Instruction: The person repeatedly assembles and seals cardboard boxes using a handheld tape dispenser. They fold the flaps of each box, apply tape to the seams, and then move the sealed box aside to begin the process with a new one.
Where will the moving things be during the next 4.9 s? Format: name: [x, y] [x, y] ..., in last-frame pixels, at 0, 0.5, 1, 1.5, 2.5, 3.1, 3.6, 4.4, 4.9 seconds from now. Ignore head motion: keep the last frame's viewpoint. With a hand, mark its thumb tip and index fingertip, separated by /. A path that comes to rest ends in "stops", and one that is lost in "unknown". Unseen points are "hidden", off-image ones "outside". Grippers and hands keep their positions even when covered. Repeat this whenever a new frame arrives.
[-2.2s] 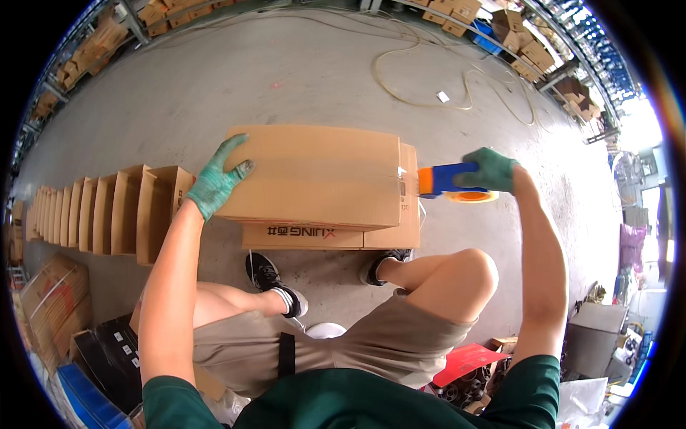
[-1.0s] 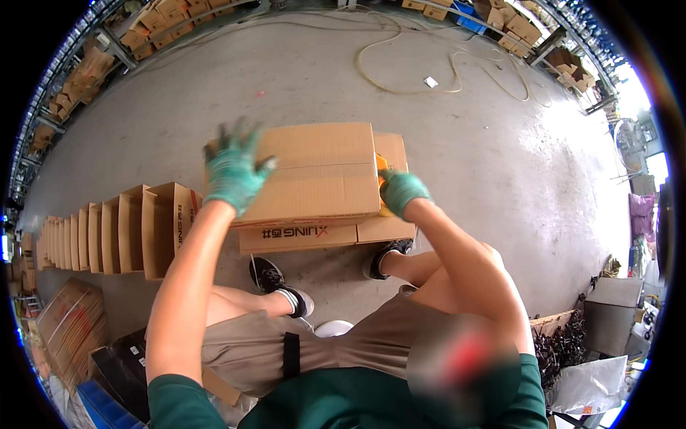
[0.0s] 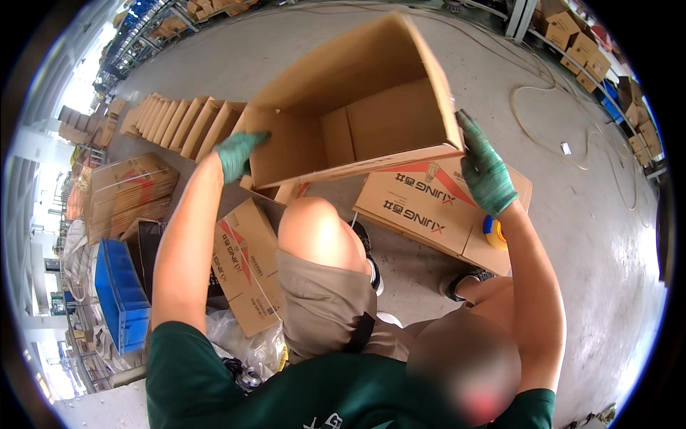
blue and orange tape dispenser: [494, 232] [494, 232] [495, 209] [499, 220] [505, 217] [516, 225] [524, 232] stops
printed cardboard box: [354, 113] [311, 170] [299, 166] [281, 151] [280, 139] stops
printed cardboard box: [439, 209] [439, 209] [439, 209] [439, 209] [459, 189] [439, 146] [446, 147] [471, 150] [457, 165]
row of open cardboard boxes: [184, 124] [184, 124] [184, 124] [187, 118] [204, 110] stops
left hand: [269, 136]/[273, 139] [288, 211]/[292, 211] [338, 215]/[337, 205] [299, 178]/[297, 175] [377, 167]/[378, 170] [321, 116]/[324, 102] [316, 133]/[320, 115] [381, 132]/[385, 121] [391, 134]/[368, 87]
right hand: [472, 159]/[462, 113] [460, 184]/[450, 156] [460, 206]/[450, 187] [482, 212]/[473, 192] [485, 229]/[485, 228] [501, 212]/[506, 219] [501, 165]/[508, 131] [492, 183]/[484, 167] [514, 174]/[508, 161]

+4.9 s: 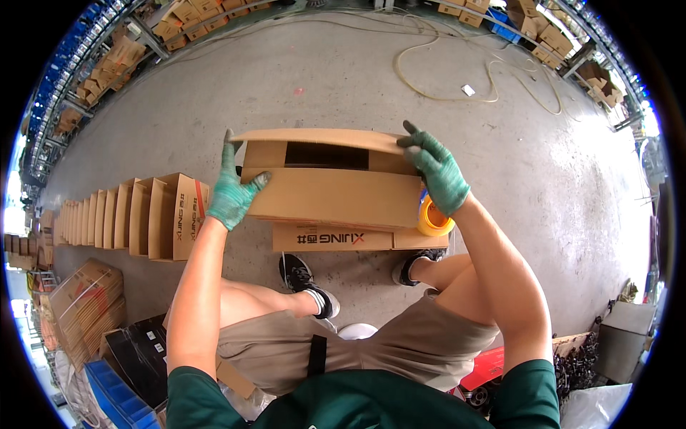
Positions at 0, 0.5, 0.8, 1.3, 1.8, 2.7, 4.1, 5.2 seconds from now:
blue and orange tape dispenser: [433, 214] [433, 214] [433, 214] [439, 177] [360, 167] [363, 173] [500, 176] [439, 195]
left hand: [270, 169]/[233, 130] [251, 165]/[253, 147] [252, 168]/[253, 148] [255, 165]/[257, 144] [257, 170]/[256, 149] [323, 158]/[336, 167] [273, 165]/[269, 142] [424, 207]/[409, 194]
right hand: [410, 152]/[400, 140] [390, 170]/[390, 148] [418, 147]/[415, 129] [422, 185]/[425, 181] [391, 139]/[382, 133] [394, 159]/[399, 159] [506, 170]/[514, 171] [445, 215]/[435, 193]

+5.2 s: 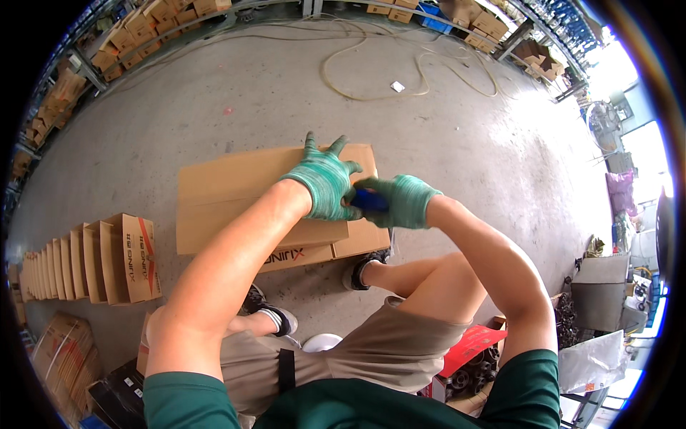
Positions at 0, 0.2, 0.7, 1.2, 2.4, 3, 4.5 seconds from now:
blue and orange tape dispenser: [370, 199] [376, 198] [360, 204] [354, 215] [349, 203] [359, 194] [364, 229]
printed cardboard box: [263, 201] [269, 197] [266, 205] [216, 167] [157, 248] [141, 261] [141, 261]
printed cardboard box: [327, 249] [327, 249] [327, 249] [327, 249] [327, 249] [287, 211] [239, 196]
left hand: [356, 214]/[340, 203] [361, 210]/[345, 201] [228, 197]/[192, 162] [109, 173]/[142, 167] [161, 286]/[159, 285] [221, 228]/[215, 221] [159, 230]/[155, 205]
right hand: [379, 217]/[367, 197] [359, 222]/[359, 210] [352, 191]/[352, 188] [343, 199]/[334, 165] [342, 212]/[336, 197] [351, 221]/[348, 216] [327, 158]/[319, 115]

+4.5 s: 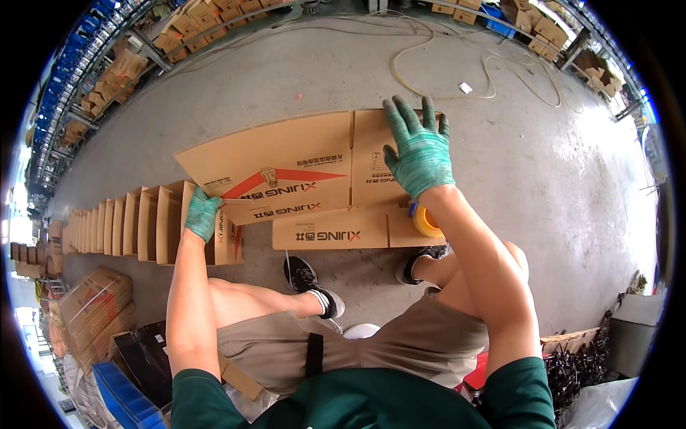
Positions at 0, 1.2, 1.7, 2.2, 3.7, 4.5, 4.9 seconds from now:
blue and orange tape dispenser: [426, 219] [426, 219] [426, 219] [426, 219] [360, 162] [346, 164] [339, 168]
printed cardboard box: [311, 166] [330, 173] [322, 181] [325, 181] [316, 185] stops
left hand: [219, 199]/[218, 176] [262, 167]/[252, 165] [255, 167]/[245, 145] [251, 167]/[251, 150] [254, 158]/[253, 154] [216, 174]/[229, 172] [252, 185]/[256, 185]
right hand: [395, 145]/[389, 103] [421, 123]/[414, 122] [391, 167]/[382, 145] [390, 167]/[379, 144] [372, 147]/[381, 155] [357, 155]/[371, 156] [345, 158]/[363, 157]

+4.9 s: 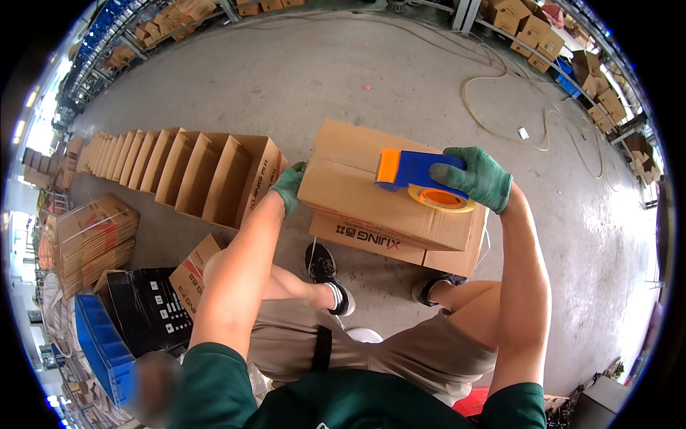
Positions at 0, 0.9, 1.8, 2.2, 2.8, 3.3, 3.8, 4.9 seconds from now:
blue and orange tape dispenser: [424, 180] [517, 223] [472, 214] [469, 226] [452, 235] [452, 235] [452, 235] [439, 217]
printed cardboard box: [381, 184] [400, 185] [394, 183] [398, 188] [349, 133] [272, 159] [285, 186] [226, 176]
row of open cardboard boxes: [129, 157] [129, 157] [129, 157] [129, 157] [129, 157] [129, 157] [129, 157] [114, 154]
left hand: [309, 161]/[311, 161] [339, 157]/[337, 133] [477, 220]/[476, 207] [357, 165]/[331, 123] [212, 104]/[255, 130] [233, 219]/[246, 225] [284, 235]/[286, 242] [254, 172]/[253, 178]
right hand: [430, 172]/[440, 175] [520, 223]/[525, 215] [450, 224]/[454, 215] [469, 197]/[467, 194] [460, 199]/[458, 150] [397, 164]/[387, 122] [413, 200]/[401, 178] [448, 209]/[439, 192]

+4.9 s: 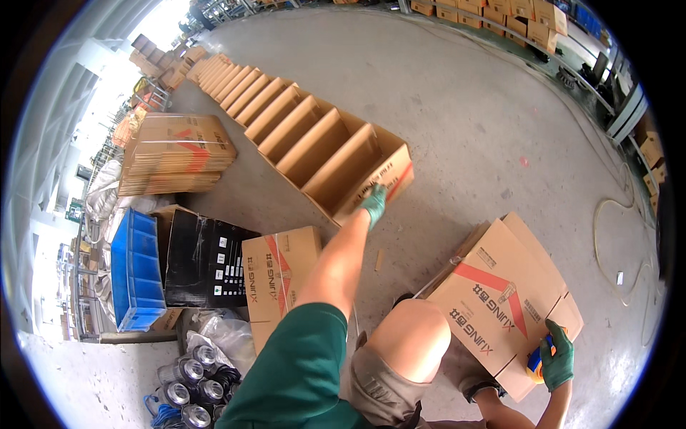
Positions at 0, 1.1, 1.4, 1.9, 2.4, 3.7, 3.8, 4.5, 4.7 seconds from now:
blue and orange tape dispenser: [542, 356] [552, 347] [559, 348] [540, 385] [540, 385] [540, 385] [540, 385] [559, 342] [604, 326]
printed cardboard box: [502, 304] [515, 306] [529, 270] [518, 288] [552, 297] [540, 311] [539, 312] [534, 304] [526, 300]
left hand: [391, 187]/[384, 188] [477, 239]/[476, 229] [459, 184]/[464, 167] [458, 209]/[469, 190] [479, 232]/[481, 194] [508, 236]/[517, 213] [504, 232]/[515, 211] [500, 230]/[513, 211] [491, 225]/[501, 205]
right hand: [549, 347]/[552, 326] [535, 339]/[535, 338] [545, 340]/[546, 336] [580, 338]/[605, 308] [590, 364]/[588, 364] [567, 336]/[581, 319] [563, 333]/[578, 317] [550, 340]/[561, 334] [608, 337]/[617, 319]

